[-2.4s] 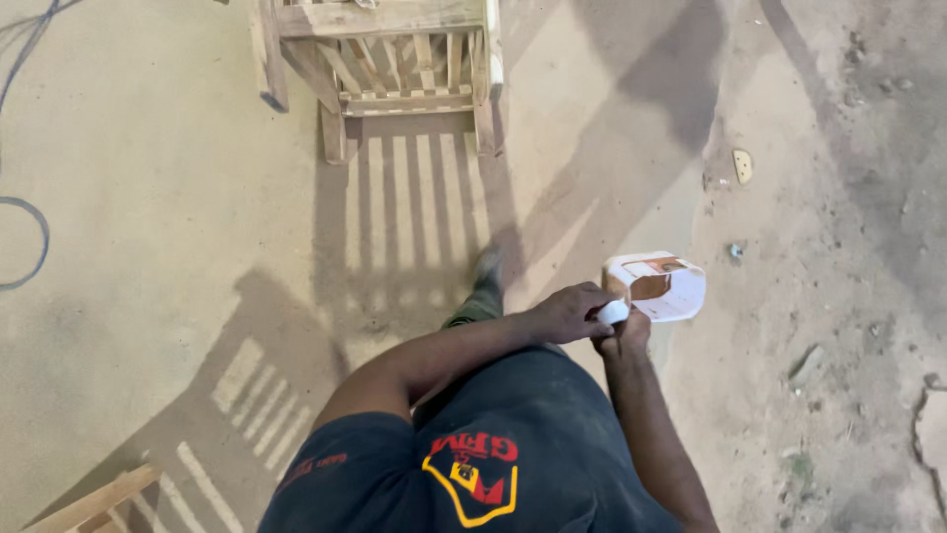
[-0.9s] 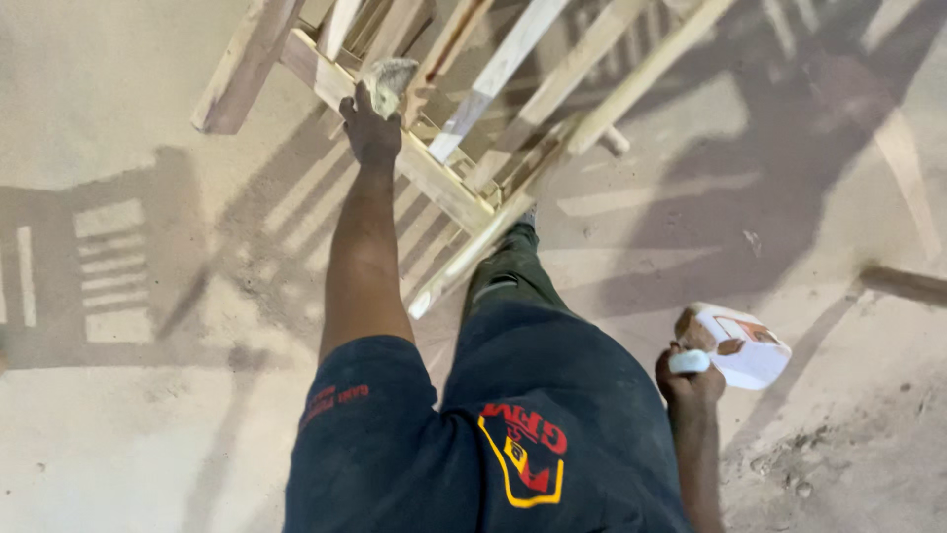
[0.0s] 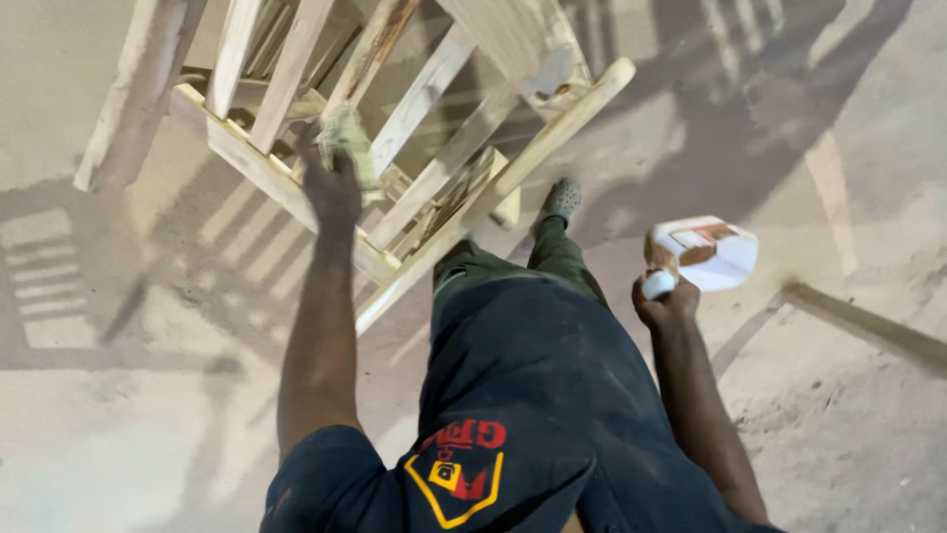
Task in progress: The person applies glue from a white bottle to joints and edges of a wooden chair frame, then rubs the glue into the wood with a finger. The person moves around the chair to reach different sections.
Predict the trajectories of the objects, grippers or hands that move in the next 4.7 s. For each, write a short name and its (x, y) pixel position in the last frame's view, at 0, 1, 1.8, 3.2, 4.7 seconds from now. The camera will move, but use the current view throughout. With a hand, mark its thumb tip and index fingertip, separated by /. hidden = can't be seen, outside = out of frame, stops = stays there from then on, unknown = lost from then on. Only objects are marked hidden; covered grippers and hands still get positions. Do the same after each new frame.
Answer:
white glue bottle: (658, 284) (667, 242) (640, 171) (441, 205) (406, 355)
cut white plastic jug of brown filler: (704, 253) (727, 214) (686, 115) (416, 143) (388, 306)
worn half-round sanding disc: (346, 141) hidden hidden outside (100, 486)
left hand: (339, 148)/(320, 124) (556, 90)/(546, 73) (464, 252)/(456, 240) (85, 494)/outside (108, 498)/(96, 497)
right hand: (685, 267)/(666, 260) (699, 229)/(689, 223) (658, 144)/(639, 137) (425, 175)/(418, 182) (396, 333)/(390, 329)

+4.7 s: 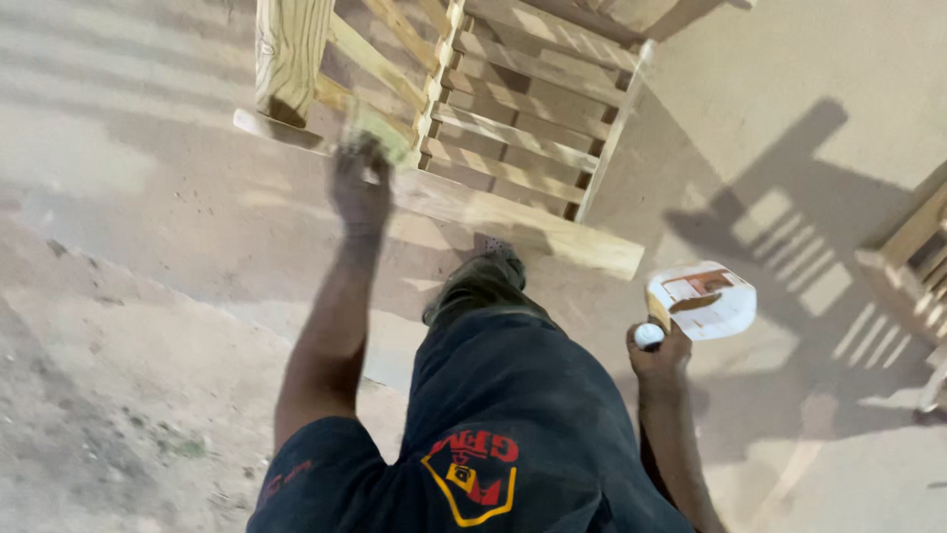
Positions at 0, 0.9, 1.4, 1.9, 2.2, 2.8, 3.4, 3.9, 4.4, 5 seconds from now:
white glue bottle: (648, 336) (451, 326) (305, 289) (219, 219) (170, 211) (116, 151) (223, 104) (224, 114) stops
cut white plastic jug of brown filler: (703, 301) (508, 305) (379, 267) (312, 215) (287, 225) (250, 239) (99, 246) (79, 247) (97, 244) (117, 244)
worn half-round sanding disc: (379, 130) (417, 194) (417, 194) (417, 194) (417, 194) (417, 194) hidden hidden hidden hidden
left hand: (378, 150)/(375, 136) (422, 310)/(454, 286) (276, 310)/(317, 284) (172, 225)/(230, 217) (103, 189)/(169, 195) (83, 146)/(140, 162) (190, 91)/(220, 95) (200, 107)/(229, 108) (206, 113)/(235, 112) (206, 107)/(237, 107)
right hand: (670, 318)/(663, 310) (479, 313)/(472, 301) (323, 281)/(327, 263) (270, 211)/(268, 184) (243, 215)/(246, 187) (214, 204)/(224, 179) (106, 215)/(114, 201) (81, 220)/(88, 204) (90, 216)/(101, 200) (104, 218)/(113, 198)

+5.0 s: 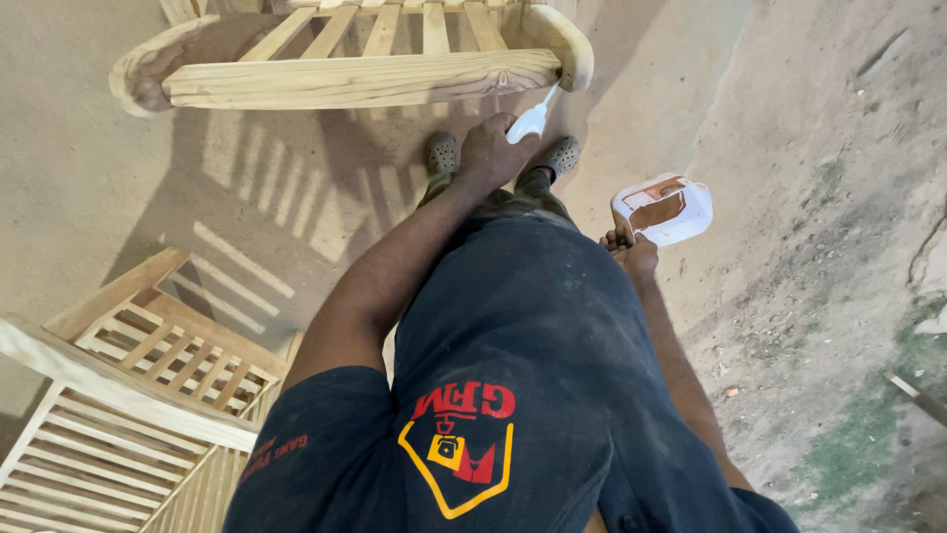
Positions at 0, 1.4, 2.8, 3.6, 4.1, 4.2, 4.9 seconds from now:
white glue bottle: (530, 123) (532, 123) (526, 129) (596, 219) (575, 237) (570, 238) (562, 232)
cut white plastic jug of brown filler: (663, 210) (661, 215) (652, 201) (645, 165) (629, 183) (633, 179) (605, 158)
left hand: (535, 137)/(519, 124) (536, 137)/(524, 125) (534, 143)/(518, 132) (588, 240)/(602, 208) (574, 233)/(588, 222) (593, 221)/(599, 216) (584, 189)/(583, 182)
right hand: (639, 228)/(620, 225) (638, 235)/(618, 231) (635, 226)/(613, 226) (612, 194)/(594, 178) (598, 212)/(583, 204) (593, 212)/(578, 202) (583, 198)/(566, 202)

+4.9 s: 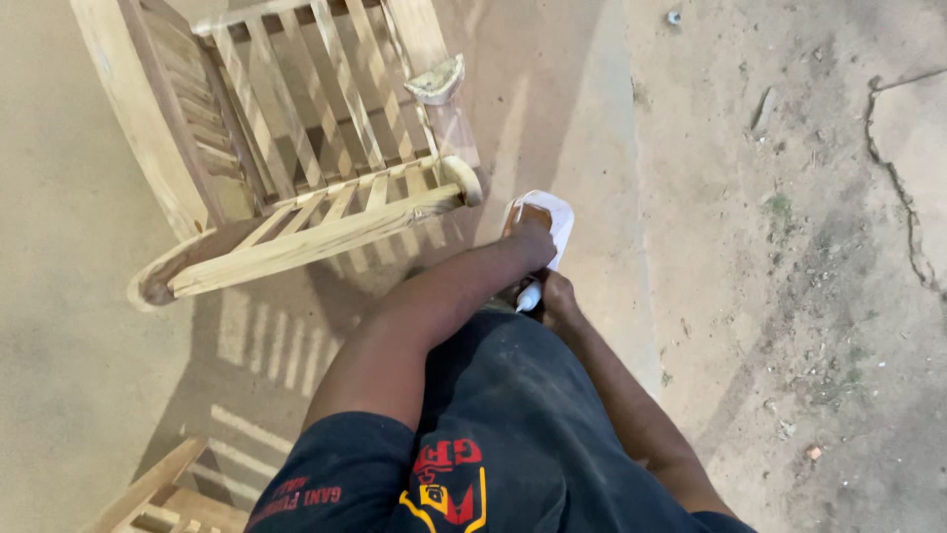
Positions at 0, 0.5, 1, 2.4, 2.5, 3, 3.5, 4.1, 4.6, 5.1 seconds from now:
white glue bottle: (528, 296) (544, 291) (556, 295) (571, 297) (572, 295) (574, 291) (575, 293) (572, 287) stops
cut white plastic jug of brown filler: (540, 222) (567, 219) (568, 234) (580, 235) (581, 234) (580, 229) (582, 231) (579, 225) stops
left hand: (535, 254)/(533, 250) (555, 245)/(558, 242) (461, 212)/(462, 207) (498, 247)/(466, 196) (502, 247)/(466, 196) (496, 262)/(489, 216) (516, 252)/(507, 232) (497, 264)/(506, 232) (500, 273)/(506, 238) (499, 283)/(500, 263)
right hand: (535, 261)/(521, 269) (552, 265)/(540, 265) (561, 273)/(552, 272) (576, 274)/(569, 279) (575, 273)/(569, 278) (576, 269)/(569, 275) (576, 271)/(569, 277) (574, 265)/(567, 269) stops

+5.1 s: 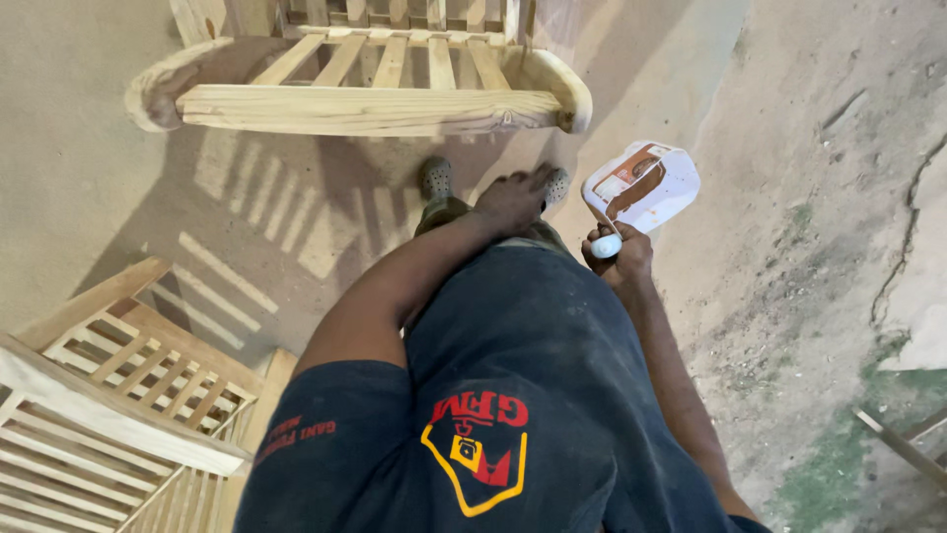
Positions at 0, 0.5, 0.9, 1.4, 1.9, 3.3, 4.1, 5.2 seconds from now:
left hand: (533, 223)/(540, 202) (566, 189)/(570, 167) (541, 201)/(559, 165) (550, 191)/(563, 161) (597, 193)/(606, 176) (557, 109)/(554, 107) (583, 140)/(569, 90) (595, 159)/(574, 94)

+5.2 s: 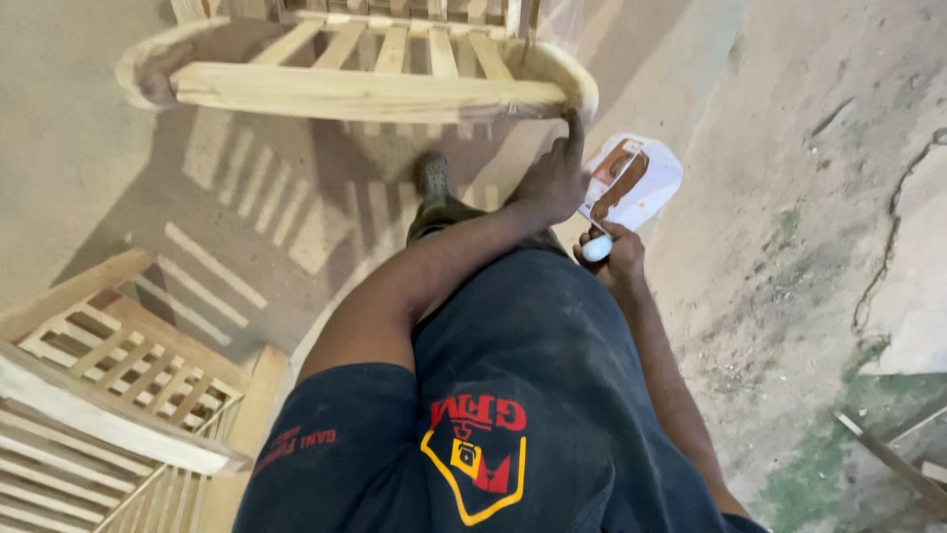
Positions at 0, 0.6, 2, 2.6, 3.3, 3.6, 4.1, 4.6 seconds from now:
left hand: (591, 170)/(571, 105) (561, 148)/(592, 105) (541, 187)/(554, 120) (530, 199)/(548, 171) (533, 193)/(550, 159) (523, 187)/(534, 162) (578, 171)/(576, 146) (550, 183)/(561, 153)

